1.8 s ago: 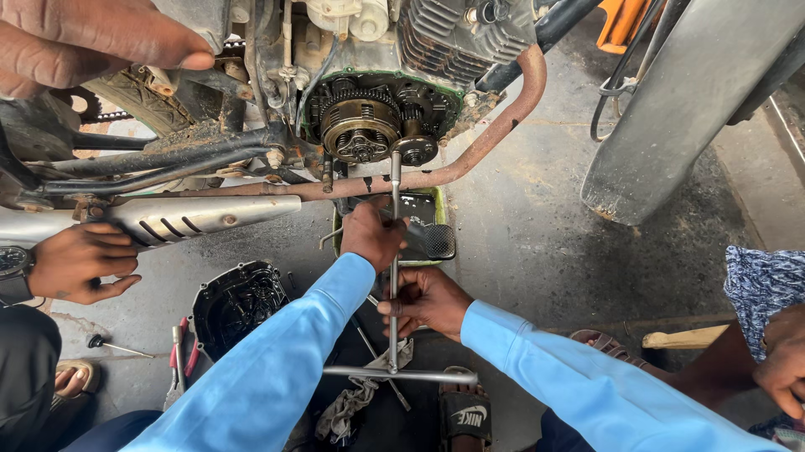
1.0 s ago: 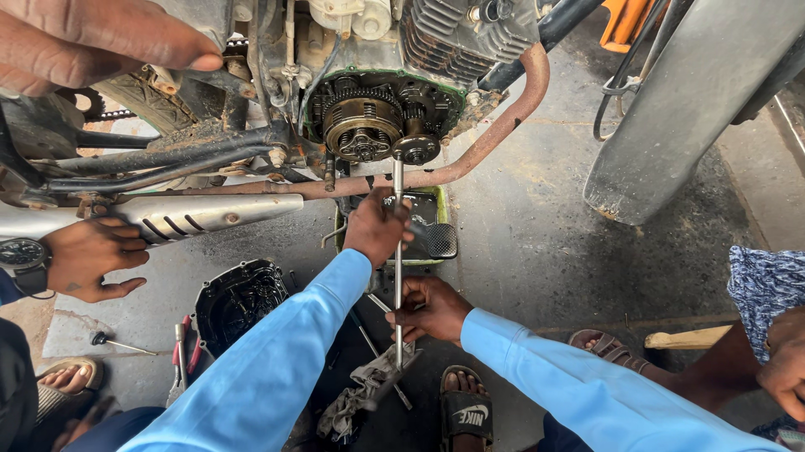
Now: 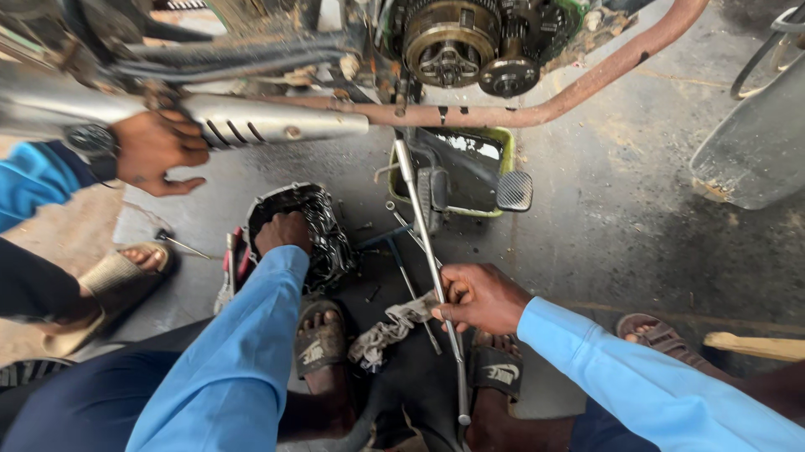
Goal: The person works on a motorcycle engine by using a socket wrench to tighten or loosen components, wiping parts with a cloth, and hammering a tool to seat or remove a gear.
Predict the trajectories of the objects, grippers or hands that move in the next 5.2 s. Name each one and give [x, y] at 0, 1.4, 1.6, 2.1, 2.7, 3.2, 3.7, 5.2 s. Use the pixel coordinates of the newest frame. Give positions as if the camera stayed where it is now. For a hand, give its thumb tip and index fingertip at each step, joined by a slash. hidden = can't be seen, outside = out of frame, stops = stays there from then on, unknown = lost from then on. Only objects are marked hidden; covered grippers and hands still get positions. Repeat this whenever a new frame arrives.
silver T-handle socket wrench: [431, 261] [509, 217] [504, 214] [494, 212] [494, 212] [494, 212] [492, 216] [488, 224]
left hand: [297, 226]/[298, 224] [514, 192]/[507, 180] [523, 192]/[505, 189] [519, 192]/[498, 174] [508, 175]/[488, 134] [501, 171]/[493, 128] [506, 165]/[488, 118] [498, 162]/[496, 133]
right hand: [435, 309]/[441, 302] [500, 252]/[494, 248] [490, 252]/[497, 250] [478, 259]/[482, 258] [470, 254]/[476, 247] [467, 248]/[471, 247] [480, 256]/[476, 246] [470, 274]/[474, 268]

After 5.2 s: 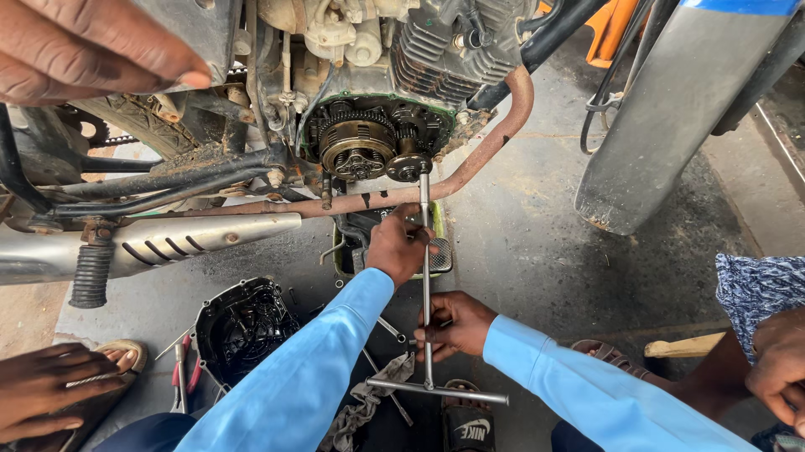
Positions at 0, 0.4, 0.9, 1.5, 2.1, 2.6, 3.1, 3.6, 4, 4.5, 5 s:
silver T-handle socket wrench: [426, 286] [448, 315] [469, 325] [503, 312] [540, 306] [546, 324] [555, 222] [550, 213] [566, 197] [549, 205] [556, 196]
left hand: [423, 233]/[418, 209] [421, 191]/[406, 184] [434, 167]/[422, 168] [273, 335]/[263, 342] [325, 262]/[323, 254] [403, 197]/[385, 198] [395, 179]/[382, 189] [390, 165]/[384, 174] [393, 164]/[394, 175] [391, 161]/[395, 175] [390, 162]/[385, 177]
right hand: [419, 334]/[424, 328] [442, 368]/[445, 361] [449, 394]/[451, 389] [475, 398]/[468, 388] [489, 353]/[467, 354] [536, 323]/[529, 274] [562, 248]/[541, 230] [558, 227]/[533, 207] [575, 212]/[551, 193] [560, 221]/[533, 204] [566, 211]/[542, 193]

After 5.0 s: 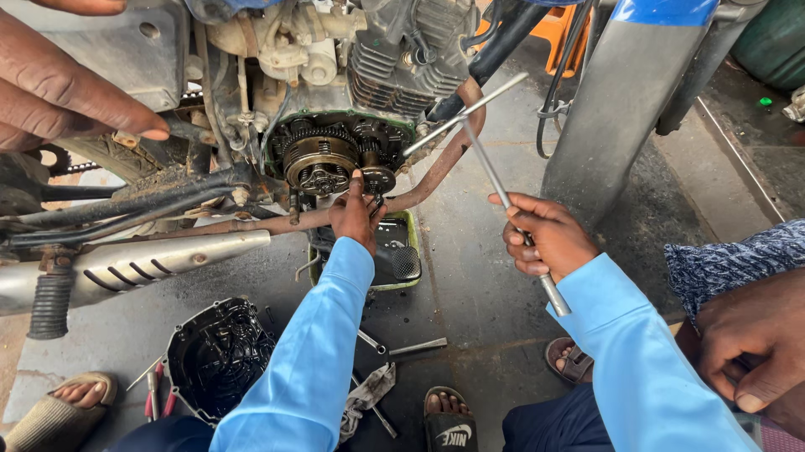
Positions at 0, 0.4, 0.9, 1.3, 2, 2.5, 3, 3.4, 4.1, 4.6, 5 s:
silver T-handle socket wrench: [506, 201] [507, 201] [511, 197] [507, 196] [521, 229] [533, 236] [535, 251] [502, 275] [478, 342] [479, 360] [479, 360]
stained white cloth rag: [367, 394] [367, 394] [367, 394] [367, 394] [367, 394] [367, 394] [362, 385] [363, 374] [352, 368] [371, 372] [377, 383]
small oily black gear assembly: hidden hidden [376, 200] [357, 209] [199, 327] hidden hidden hidden hidden hidden hidden
left hand: [356, 177]/[354, 192] [366, 174]/[352, 191] [390, 194]/[343, 199] [382, 214]/[337, 212] [221, 303]/[192, 314] [275, 348]/[243, 341] [345, 411]/[336, 385] [343, 383]/[343, 379] [335, 377]/[333, 374] [358, 352]/[364, 342] [373, 354]/[367, 346]
right hand: [514, 214]/[493, 199] [514, 209]/[492, 196] [517, 208]/[494, 192] [521, 220]/[498, 196] [542, 242]/[518, 220] [553, 241]/[527, 222] [544, 261]/[536, 238] [504, 291]/[500, 278] [592, 383]/[591, 382] [375, 357]/[372, 337] [378, 361]/[375, 351]

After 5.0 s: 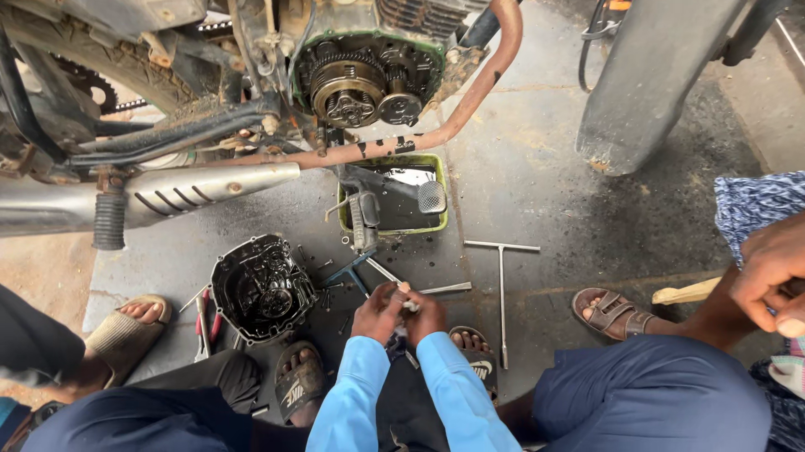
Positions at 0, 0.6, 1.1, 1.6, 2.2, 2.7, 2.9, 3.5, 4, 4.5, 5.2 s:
stained white cloth rag: [402, 308] [403, 299] [424, 290] [407, 280] [424, 264] [434, 266] [422, 273] [426, 264] [415, 263] [415, 270] [417, 269]
left hand: [398, 291]/[392, 286] [391, 292]/[398, 283] [418, 290]/[420, 280] [408, 276]/[398, 254] [428, 280]/[407, 243] [432, 284]/[407, 247] [444, 278]/[417, 237] [425, 260]/[405, 240] [437, 260]/[412, 232] [434, 265]/[418, 236] [443, 271]/[421, 241]
right hand: [402, 301]/[399, 292] [401, 319]/[399, 279] [422, 287]/[424, 274] [410, 303]/[405, 282] [425, 285]/[420, 274] [430, 285]/[427, 275] [428, 291]/[422, 279] [433, 288]/[433, 276] [408, 293]/[400, 276] [407, 294]/[400, 284] [411, 285]/[407, 275]

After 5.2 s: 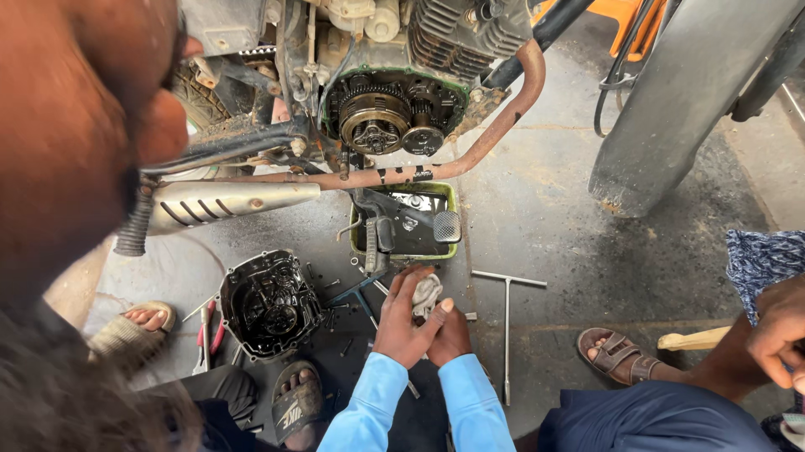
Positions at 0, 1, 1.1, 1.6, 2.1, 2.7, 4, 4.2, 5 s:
stained white cloth rag: [425, 298] [418, 295] [423, 296] [418, 290] [422, 293] [429, 282] [398, 290] [408, 290] [407, 283]
left hand: [452, 303]/[431, 271] [447, 298]/[419, 259] [454, 305]/[424, 262] [447, 305]/[406, 253] [450, 306]/[412, 258] [381, 273]/[415, 259] [373, 280]/[378, 275] [383, 275]/[386, 270] [427, 296]/[425, 277]
right hand: [417, 312]/[414, 302] [416, 311]/[414, 297] [419, 308]/[417, 294] [414, 306]/[410, 293] [429, 312]/[429, 289] [426, 304]/[426, 284] [415, 305]/[415, 297] [441, 286]/[437, 281] [442, 289]/[443, 277]

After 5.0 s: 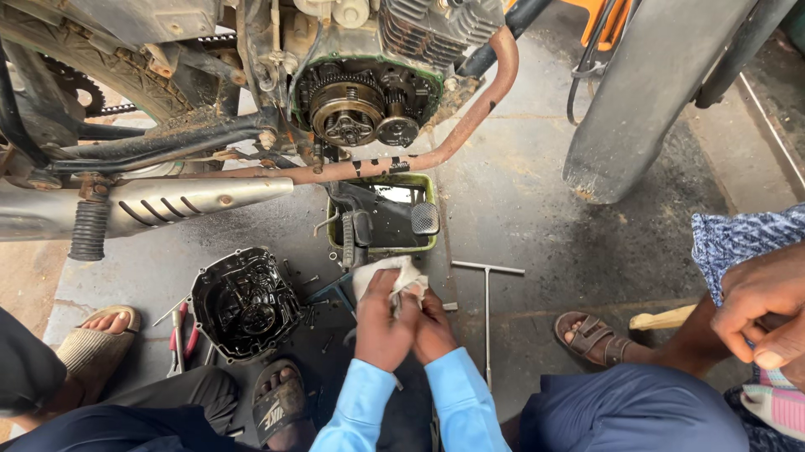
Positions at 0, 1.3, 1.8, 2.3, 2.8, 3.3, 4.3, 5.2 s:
stained white cloth rag: [390, 281] [390, 307] [428, 286] [423, 300] [414, 293] [432, 284] [423, 298] [401, 311]
left hand: [410, 294]/[408, 275] [409, 294]/[408, 292] [434, 305]/[411, 267] [450, 311]/[430, 268] [444, 309]/[409, 278] [437, 306]/[426, 288] [416, 306]/[416, 279] [382, 305]/[390, 292]
right hand: [425, 286]/[425, 274] [392, 315]/[387, 289] [435, 286]/[422, 273] [423, 294]/[421, 272] [415, 298]/[408, 281] [445, 296]/[443, 271] [424, 302]/[419, 277] [442, 341]/[467, 284]

